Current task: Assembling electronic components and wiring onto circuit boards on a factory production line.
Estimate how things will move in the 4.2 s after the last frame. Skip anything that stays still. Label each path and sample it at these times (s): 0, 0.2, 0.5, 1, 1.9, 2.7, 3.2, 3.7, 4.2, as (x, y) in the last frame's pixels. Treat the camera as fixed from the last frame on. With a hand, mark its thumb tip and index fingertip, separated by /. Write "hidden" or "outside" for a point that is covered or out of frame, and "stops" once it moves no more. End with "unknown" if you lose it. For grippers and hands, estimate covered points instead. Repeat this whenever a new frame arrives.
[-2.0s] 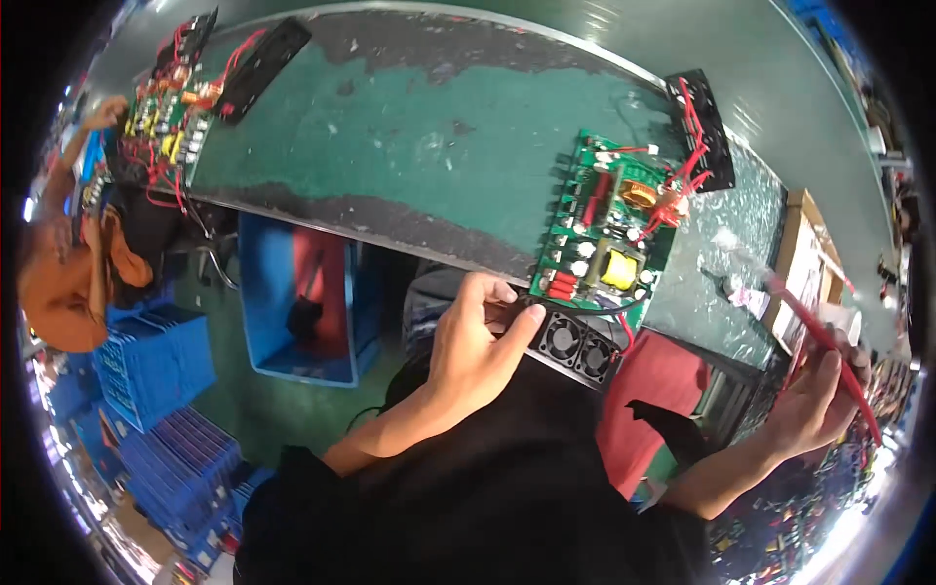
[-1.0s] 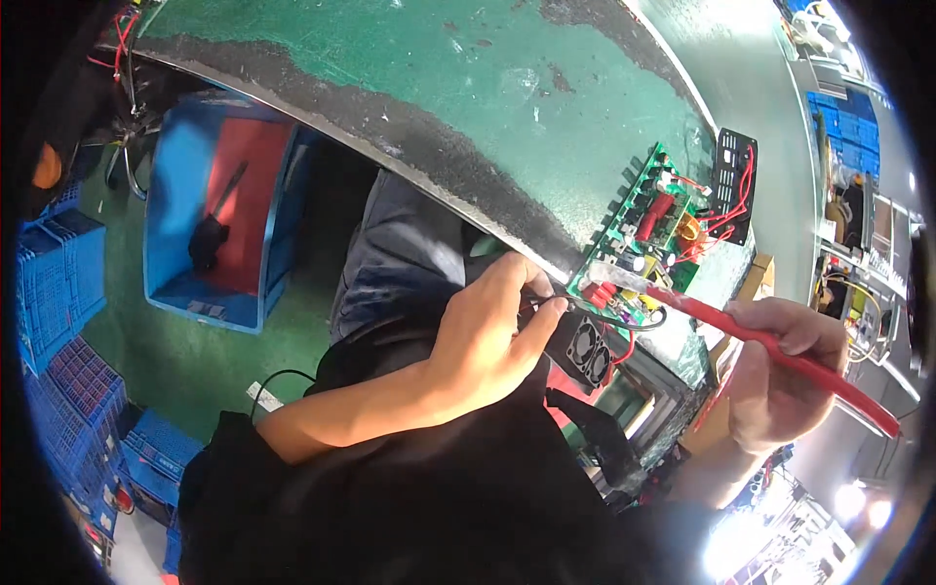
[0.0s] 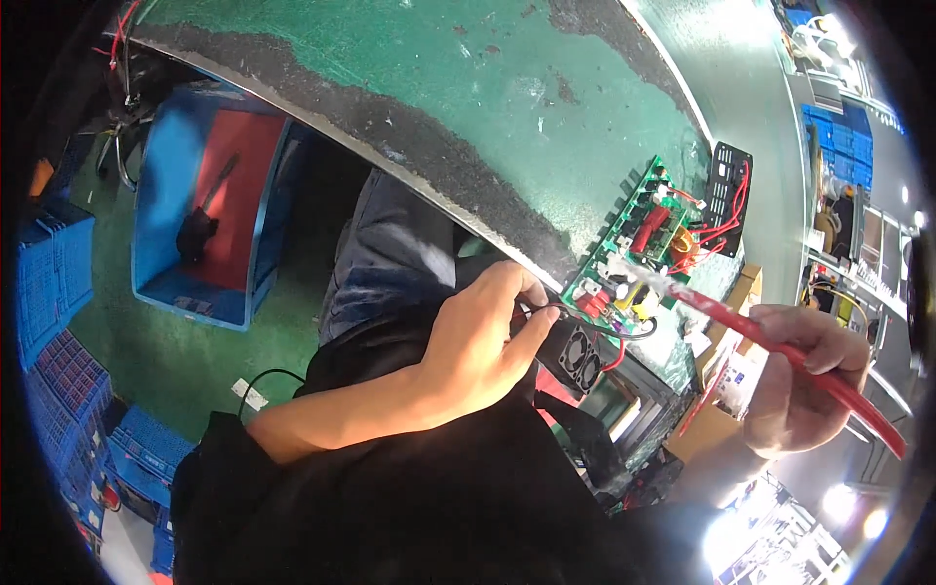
red-handled brush: (768, 338) (763, 317) (768, 314) (760, 296) (771, 278) (738, 388) (712, 366) stops
dual cooling fan panel: (573, 354) (570, 353) (571, 352) (569, 352) (568, 350) (572, 356) (558, 342) (532, 334) (533, 332)
left hand: (548, 310)/(532, 299) (547, 313)/(531, 299) (550, 312)/(533, 298) (547, 311)/(529, 296) (548, 312)/(532, 301) (538, 299)/(542, 290) (528, 306)/(513, 267) (527, 344)/(529, 296) (529, 324)/(530, 297)
right hand: (765, 354)/(809, 350) (771, 331)/(810, 331) (775, 321)/(812, 324) (762, 300)/(801, 293) (773, 270)/(816, 257) (748, 375)/(756, 367) (601, 369)/(604, 365) (578, 322)/(570, 343) (587, 332)/(569, 332)

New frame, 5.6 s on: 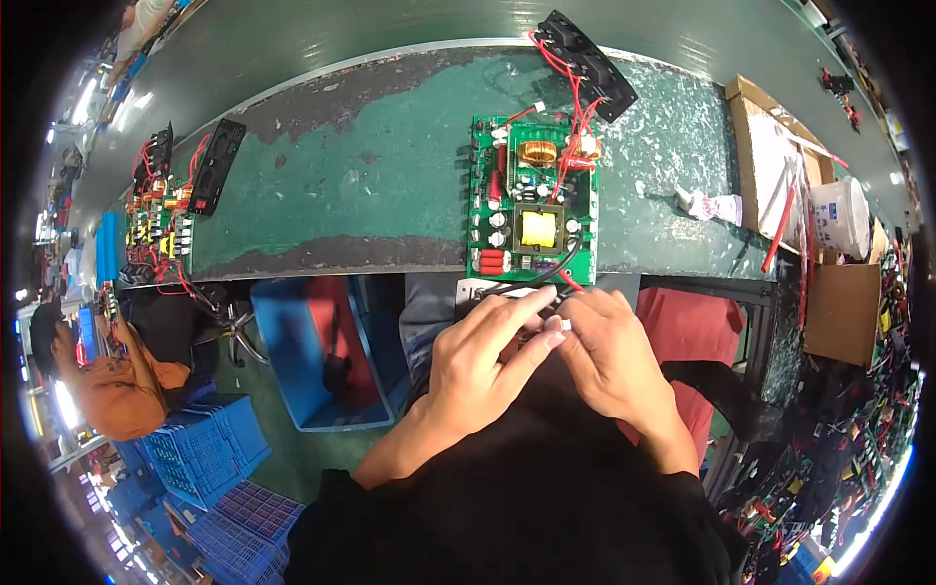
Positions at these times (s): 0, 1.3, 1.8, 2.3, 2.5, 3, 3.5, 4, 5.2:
dual cooling fan panel: (509, 298) (513, 304) (510, 304) (524, 305) (526, 305) (531, 307) (534, 307) (525, 306) (523, 305)
left hand: (549, 329)/(549, 290) (535, 321)/(529, 284) (529, 321)/(523, 289) (531, 324)/(527, 301) (531, 322)/(526, 302) (534, 322)/(528, 303) (537, 324)/(531, 305) (528, 324)/(530, 309) (522, 322)/(504, 303)
right hand: (558, 332)/(568, 330) (552, 270)/(551, 264) (565, 283)/(554, 262) (570, 281)/(564, 264) (576, 279)/(568, 265) (579, 282)/(570, 267) (582, 293)/(572, 272) (543, 369)/(521, 332) (567, 334)/(575, 322)

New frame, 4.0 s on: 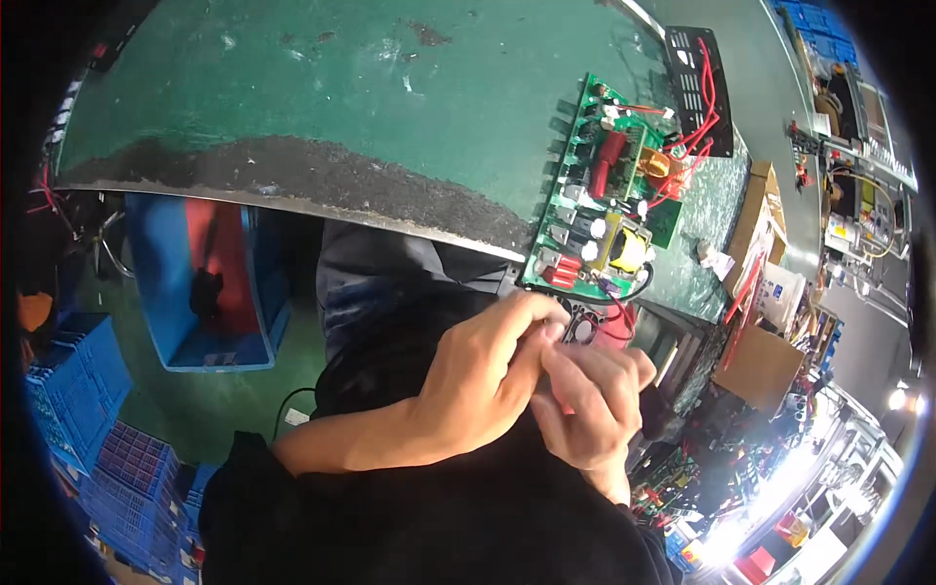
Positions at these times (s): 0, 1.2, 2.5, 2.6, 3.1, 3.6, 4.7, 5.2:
dual cooling fan panel: (576, 322) (585, 327) (579, 345) (579, 345) (579, 345) (579, 345) (557, 311) (572, 316)
white glue tube: (715, 259) (715, 259) (715, 259) (715, 259) (715, 259) (715, 306) (645, 359) (620, 369)
left hand: (551, 332)/(555, 314) (543, 327)/(529, 301) (545, 287)/(540, 299) (545, 286)/(539, 299) (509, 253)/(511, 280) (643, 366)/(641, 312) (548, 324)/(579, 302) (560, 330)/(583, 308)
right hand: (546, 378)/(561, 349) (584, 348)/(598, 339) (614, 301)/(616, 295) (612, 302)/(615, 298) (713, 264)/(731, 236) (706, 302)/(705, 290) (631, 319)/(659, 303) (622, 337)/(648, 324)

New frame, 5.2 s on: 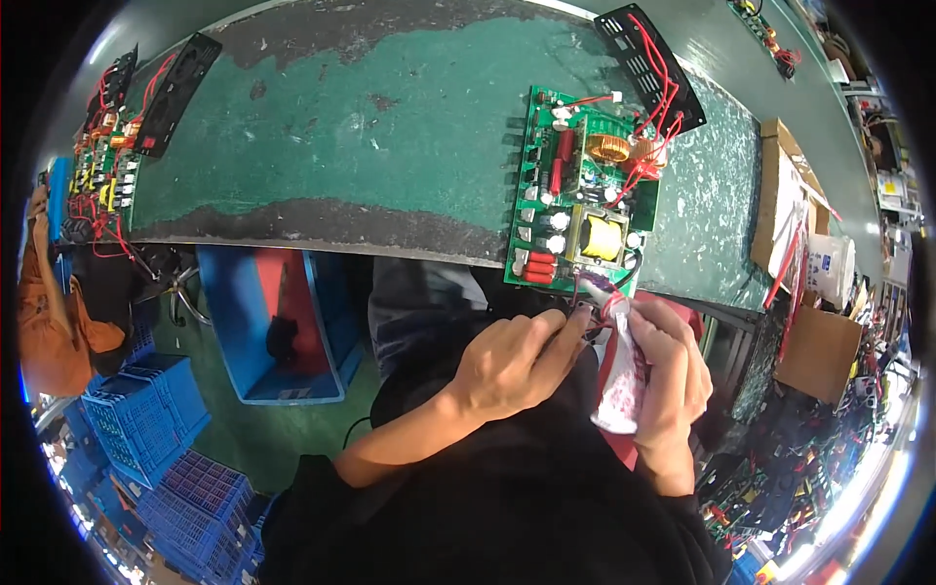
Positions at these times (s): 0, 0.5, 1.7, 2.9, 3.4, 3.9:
green circuit board with wired black panel: (585, 195) (585, 195) (585, 195) (585, 195) (585, 195) (489, 158)
dual cooling fan panel: (570, 319) (569, 318) (569, 316) (579, 322) (555, 317) (472, 295)
white glue tube: (620, 366) (611, 354) (595, 360) (739, 323) (756, 223) (756, 223)
left hand: (572, 337)/(585, 311) (564, 332)/(581, 314) (561, 339)/(572, 320) (552, 331)/(560, 315) (509, 278)/(485, 269) (397, 233)/(393, 227)
right hand: (625, 335)/(641, 315) (627, 318)/(635, 298) (619, 325)/(626, 297) (718, 293)/(720, 280) (744, 257)/(717, 236) (572, 187)/(553, 168)

